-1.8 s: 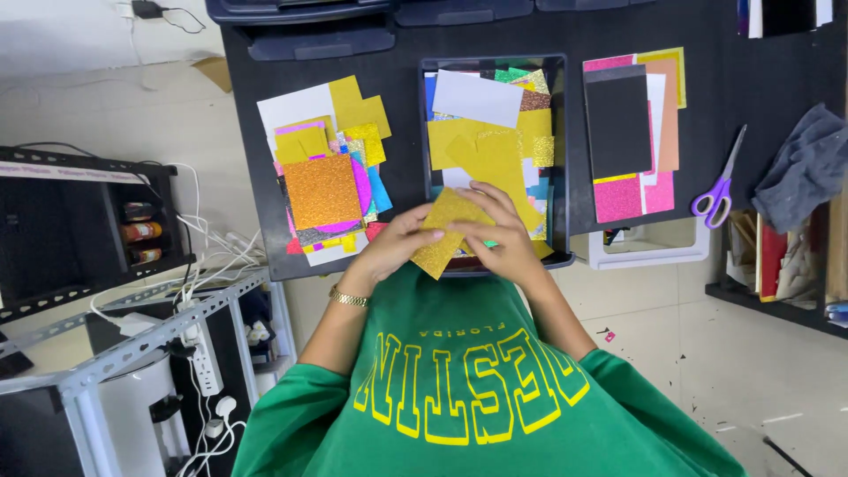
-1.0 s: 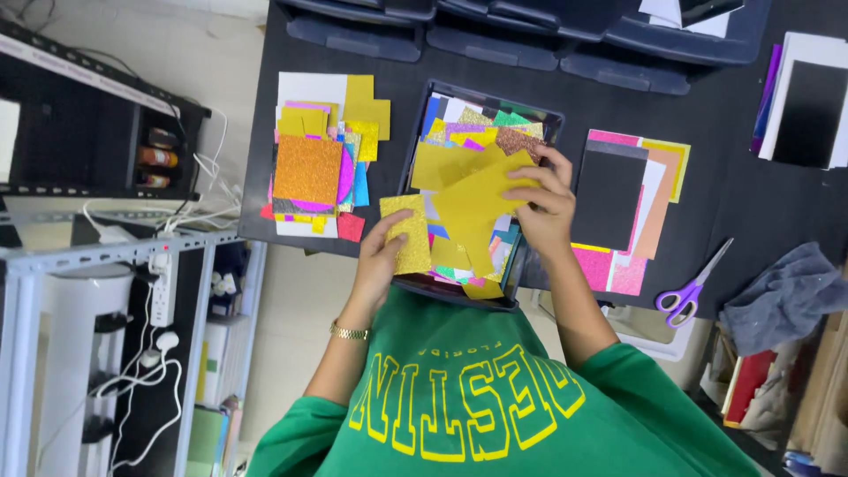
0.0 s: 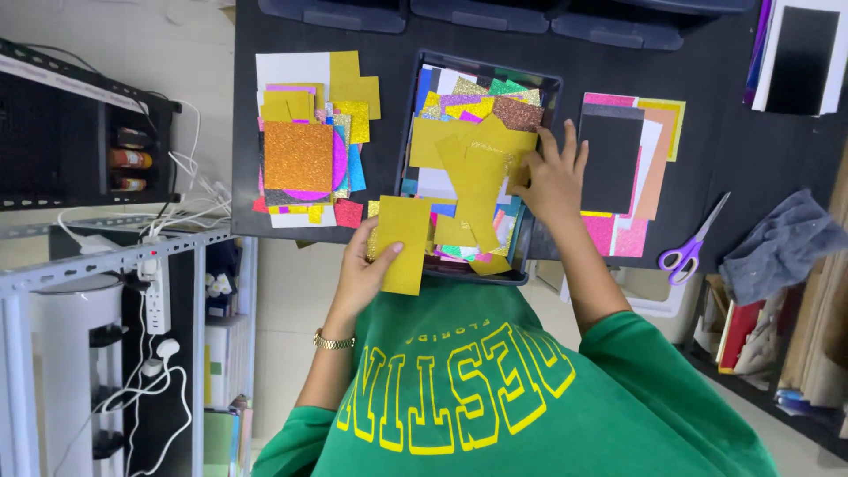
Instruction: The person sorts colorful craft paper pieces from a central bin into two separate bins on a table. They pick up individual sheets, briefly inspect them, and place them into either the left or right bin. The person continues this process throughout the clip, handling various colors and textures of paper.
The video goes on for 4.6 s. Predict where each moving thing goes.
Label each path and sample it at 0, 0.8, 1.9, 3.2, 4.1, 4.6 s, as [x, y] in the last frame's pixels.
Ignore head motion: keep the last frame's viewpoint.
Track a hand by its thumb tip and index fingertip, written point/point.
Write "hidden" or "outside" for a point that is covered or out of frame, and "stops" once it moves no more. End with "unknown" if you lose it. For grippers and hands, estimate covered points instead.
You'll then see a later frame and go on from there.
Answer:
bunch of gold paper pieces: [401, 244] [378, 267] [374, 269] [386, 211] [346, 205] [322, 160]
left hand: [400, 245]/[386, 214] [358, 281]/[373, 253] [358, 293]/[368, 246] [374, 223]/[381, 204] [360, 225]/[342, 197] [330, 200]/[293, 170]
right hand: [517, 192]/[527, 166] [378, 279]/[382, 269] [464, 215]/[502, 198] [394, 238]/[412, 211] [399, 208]/[380, 192] [456, 177]/[479, 162]

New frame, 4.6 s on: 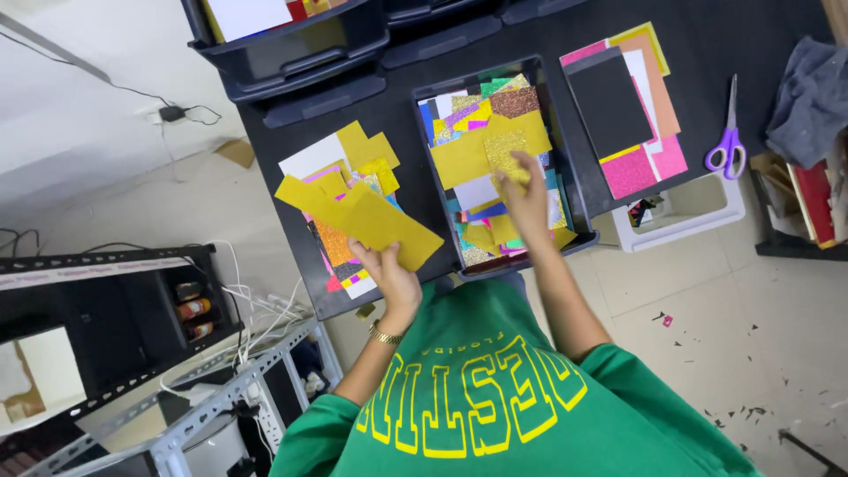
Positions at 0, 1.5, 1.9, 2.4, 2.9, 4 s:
bunch of gold paper pieces: [371, 221] [389, 226] [411, 210] [418, 206] [445, 214] [354, 236]
left hand: [393, 250]/[351, 241] [406, 258]/[375, 239] [432, 233]/[396, 220] [444, 213]/[402, 208] [470, 218]/[437, 204] [390, 251]/[339, 249]
right hand: [494, 174]/[506, 153] [506, 194]/[525, 156] [507, 169]/[503, 158] [488, 191]/[483, 160] [497, 188]/[483, 177] [487, 154]/[496, 120]

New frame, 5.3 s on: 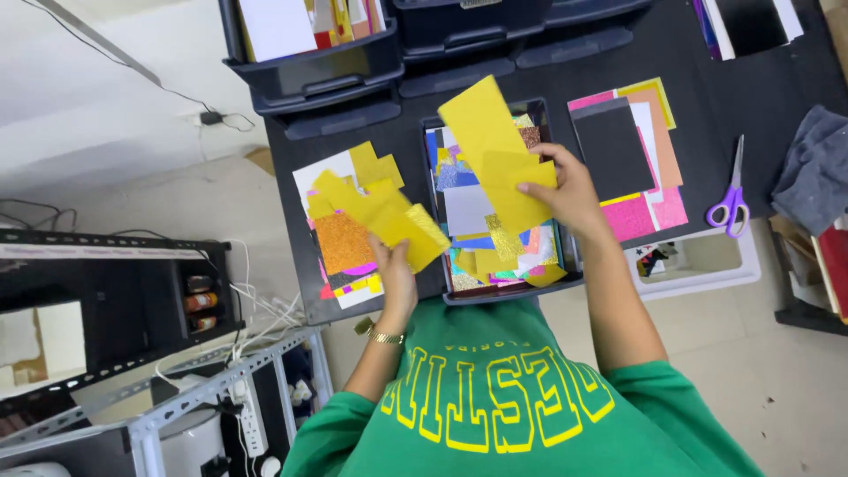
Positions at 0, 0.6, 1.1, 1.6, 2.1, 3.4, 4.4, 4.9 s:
bunch of gold paper pieces: [391, 221] [450, 236] [412, 229] hidden hidden [342, 238] hidden hidden
long wide gold sheet: [490, 143] [439, 190] [407, 215] [402, 187] [395, 189] [336, 220] [346, 215] [346, 215]
white rectangular card: [469, 209] [469, 209] [469, 209] [469, 209] [469, 209] [481, 212] [521, 199] outside
left hand: [405, 244]/[378, 224] [455, 237]/[441, 212] [439, 247]/[400, 221] [439, 238]/[406, 214] [435, 246]/[405, 223] [341, 255]/[319, 240] [473, 219]/[480, 201] [441, 53]/[455, 29]
right hand: [515, 191]/[524, 151] [467, 230]/[482, 216] [520, 205]/[520, 210] [540, 215]/[547, 217] [445, 243]/[455, 231] [518, 218]/[515, 180] [557, 234]/[554, 245] [669, 200]/[707, 195]

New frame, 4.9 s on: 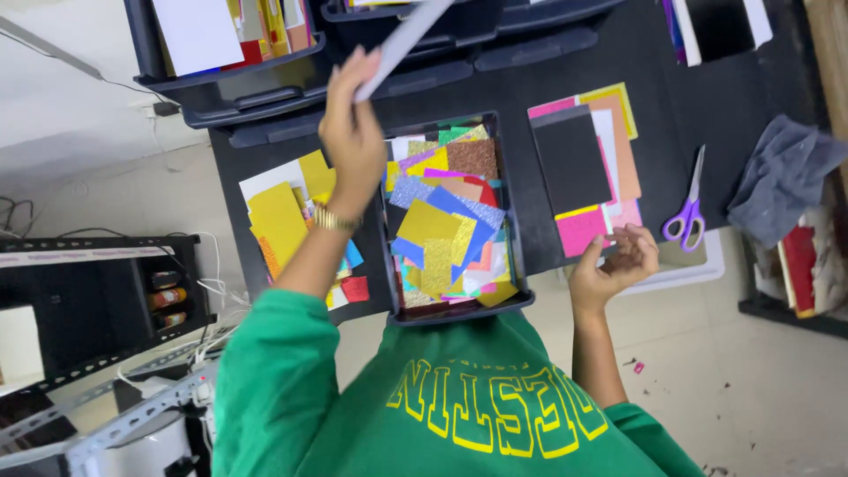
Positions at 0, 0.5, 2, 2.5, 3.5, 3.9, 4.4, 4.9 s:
shiny red paper circle: [481, 189] [481, 189] [517, 218] [290, 139] [220, 42] stops
long white sheet: [196, 33] [196, 33] [196, 33] [196, 33] outside outside outside outside
right hand: [605, 239]/[637, 241] [640, 229]/[686, 225] [542, 208]/[545, 198] [517, 265]/[520, 243] [516, 362]/[525, 345] [527, 366]/[536, 350] [525, 359]/[532, 343] [525, 352]/[532, 336]

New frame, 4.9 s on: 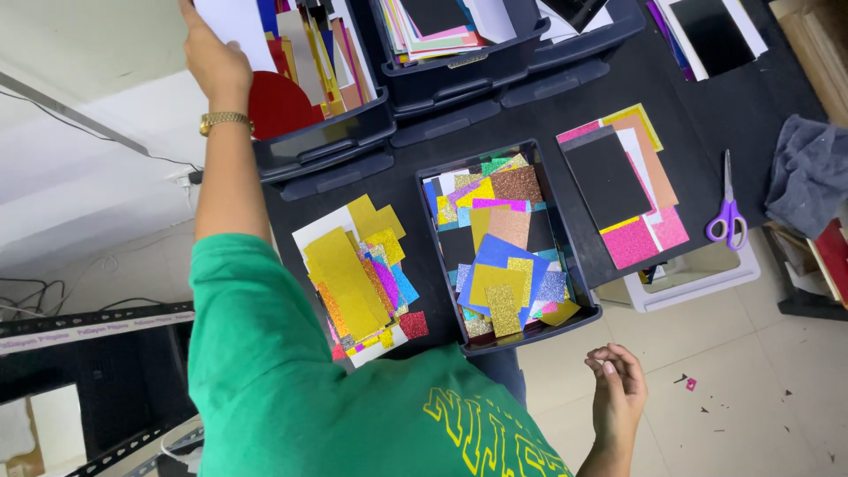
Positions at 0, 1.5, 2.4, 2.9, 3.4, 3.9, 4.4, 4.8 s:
long white sheet: [236, 29] [301, 85] stops
blue paper square: [502, 266] [516, 275] [579, 226] [614, 185] stops
small gold square: [496, 286] [496, 286] [496, 286] [496, 286] [496, 286] [496, 286] [496, 286] [511, 299]
gold glitter strip: [504, 310] [504, 310] [504, 310] [504, 310] [504, 310] [504, 310] [504, 310] [531, 303]
left hand: [227, 49]/outside [502, 265]/[506, 255] [501, 240]/[495, 226] [515, 271]/[483, 235] [491, 255]/[452, 211] [470, 252]/[453, 225] [510, 303]/[499, 253] [499, 308]/[498, 272]
right hand: [606, 365]/[610, 348] [563, 319]/[568, 302] [619, 244]/[624, 251] [638, 198]/[654, 203] [683, 217]/[700, 215] [683, 245]/[695, 237] [598, 252]/[600, 244] [592, 282]/[593, 275]

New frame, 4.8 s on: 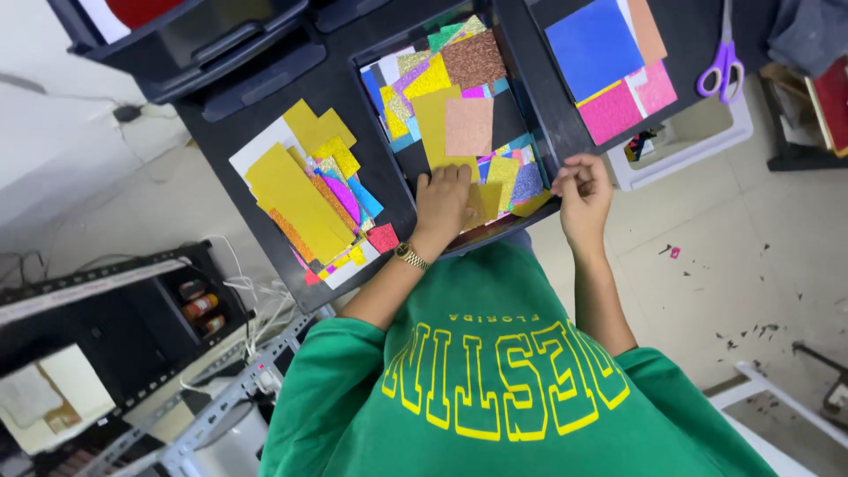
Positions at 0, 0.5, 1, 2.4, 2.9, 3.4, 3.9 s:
silver-blue glitter strip: hidden hidden [464, 121] [369, 140] [224, 216] [239, 245] [238, 242]
small gold square: [482, 203] [481, 208] [455, 179] [425, 191] [278, 243] [272, 261] [286, 249]
gold glitter strip: [503, 200] [543, 183] [596, 161] [476, 213] [367, 229] [316, 239] [327, 228]
left hand: [470, 215]/[464, 175] [468, 213]/[473, 195] [448, 189]/[444, 178] [389, 202]/[394, 188] [257, 254]/[249, 244] [257, 275]/[260, 266] [278, 268]/[265, 256]
right hand: [567, 171]/[567, 162] [510, 196]/[509, 180] [607, 169]/[617, 162] [481, 207]/[481, 191] [355, 222]/[349, 196] [305, 226]/[284, 222] [313, 218]/[299, 208]

